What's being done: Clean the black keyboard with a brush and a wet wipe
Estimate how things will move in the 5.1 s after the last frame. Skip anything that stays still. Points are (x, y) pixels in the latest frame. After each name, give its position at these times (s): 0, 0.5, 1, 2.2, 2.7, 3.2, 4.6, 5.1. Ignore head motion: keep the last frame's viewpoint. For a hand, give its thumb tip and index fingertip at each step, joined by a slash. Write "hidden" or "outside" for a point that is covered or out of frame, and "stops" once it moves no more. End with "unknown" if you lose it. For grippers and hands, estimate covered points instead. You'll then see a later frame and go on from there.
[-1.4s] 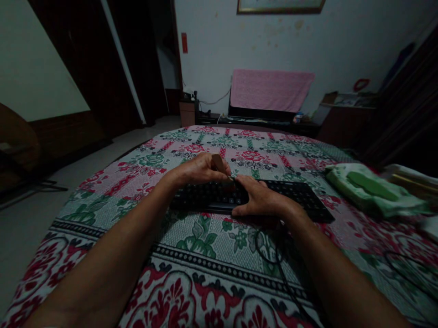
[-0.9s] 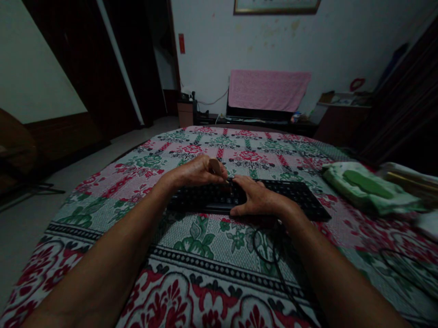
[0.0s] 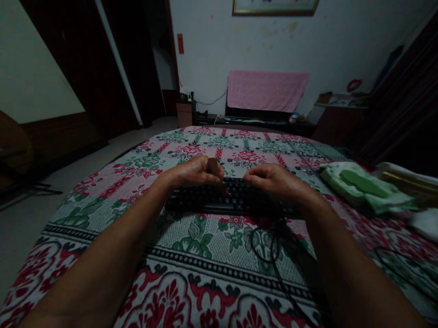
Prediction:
wooden-handled brush: (217, 174) (217, 176) (216, 176) (214, 178) (211, 177) (208, 175) (217, 180) (221, 183)
left hand: (221, 184)/(220, 183) (224, 188)/(222, 188) (220, 188)/(221, 188) (220, 180)/(217, 189) (218, 179)/(214, 188) (215, 178)/(211, 186) (222, 185)/(216, 193) (225, 183)/(221, 192)
right hand: (247, 181)/(245, 186) (244, 210)/(239, 184) (243, 213)/(239, 184) (250, 183)/(244, 180) (244, 190)/(244, 184) (242, 212)/(240, 185) (246, 214)/(239, 187) (255, 204)/(241, 186)

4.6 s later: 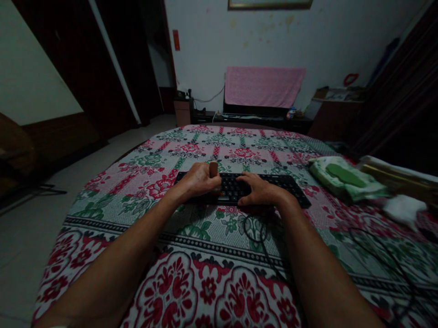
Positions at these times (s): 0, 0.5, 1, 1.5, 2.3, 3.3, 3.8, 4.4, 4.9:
wooden-handled brush: (214, 175) (218, 177) (217, 178) (223, 181) (225, 179) (227, 181) (222, 180) (223, 183) (220, 179)
left hand: (219, 179)/(214, 186) (221, 178)/(218, 185) (224, 177)/(226, 173) (226, 185)/(228, 183) (227, 182)/(231, 181) (231, 184)/(235, 182) (226, 178)/(226, 173) (225, 182)/(226, 176) (223, 179)/(224, 175)
right hand: (241, 204)/(235, 181) (248, 195)/(236, 180) (249, 193)/(237, 182) (249, 192)/(238, 182) (252, 182)/(244, 176) (252, 182)/(244, 176) (250, 181)/(244, 175) (248, 183)/(242, 176) (245, 182)/(241, 176)

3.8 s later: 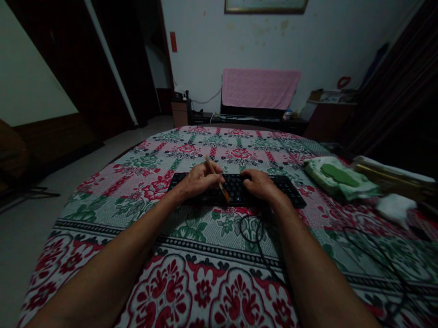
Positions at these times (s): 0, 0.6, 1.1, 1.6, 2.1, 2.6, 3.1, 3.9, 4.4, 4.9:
wooden-handled brush: (218, 180) (218, 184) (216, 180) (212, 174) (213, 173) (211, 173) (209, 171) (196, 168) stops
left hand: (221, 179)/(221, 174) (221, 183)/(221, 177) (219, 180)/(220, 175) (217, 174)/(215, 177) (215, 173)/(213, 177) (212, 174)/(210, 178) (210, 170)/(209, 176) (200, 167)/(197, 172) stops
right hand: (246, 181)/(240, 176) (244, 183)/(239, 177) (241, 183)/(237, 177) (241, 183)/(237, 178) (241, 183)/(236, 178) (240, 183)/(236, 177) (236, 181)/(232, 177) stops

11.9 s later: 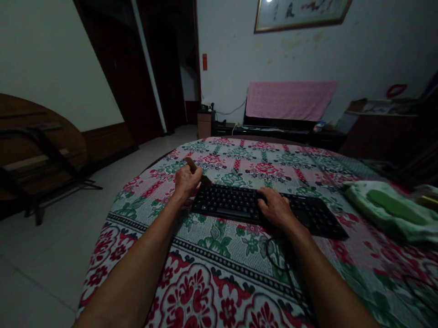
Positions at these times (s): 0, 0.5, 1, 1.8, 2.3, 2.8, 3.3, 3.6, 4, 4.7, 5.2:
wooden-handled brush: (197, 171) (192, 172) (200, 173) (212, 176) (204, 173) (196, 172) (194, 172) (194, 173) (214, 176) (202, 175) (216, 176)
left hand: (200, 169)/(199, 172) (195, 170)/(194, 174) (204, 171)/(203, 176) (215, 174)/(215, 176) (205, 170)/(206, 174) (198, 169)/(198, 173) (197, 169)/(196, 173) (195, 169)/(195, 172) (214, 172)/(214, 176) (203, 174)/(203, 176) (219, 174)/(218, 178)
right hand: (261, 199)/(257, 194) (261, 199)/(256, 193) (261, 199)/(257, 193) (261, 199)/(257, 194) (261, 199)/(257, 193) (260, 199)/(257, 193) (261, 199)/(257, 193) (260, 199)/(257, 193) (261, 199)/(257, 193) (244, 206)/(247, 194) (243, 210)/(246, 194)

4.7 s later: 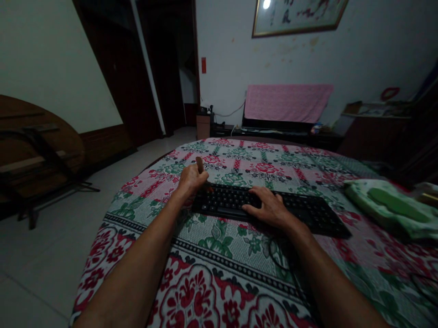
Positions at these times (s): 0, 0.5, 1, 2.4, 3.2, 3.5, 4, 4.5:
wooden-handled brush: (203, 174) (217, 175) (219, 177) (207, 171) (215, 179) (221, 181) (212, 182) (200, 174)
left hand: (204, 173)/(203, 175) (219, 173)/(218, 177) (220, 176)/(220, 180) (209, 171)/(207, 173) (216, 178)/(215, 180) (221, 179)/(220, 182) (213, 180)/(212, 184) (202, 174)/(199, 175)
right hand: (245, 206)/(248, 193) (244, 210)/(247, 194) (244, 214)/(247, 194) stops

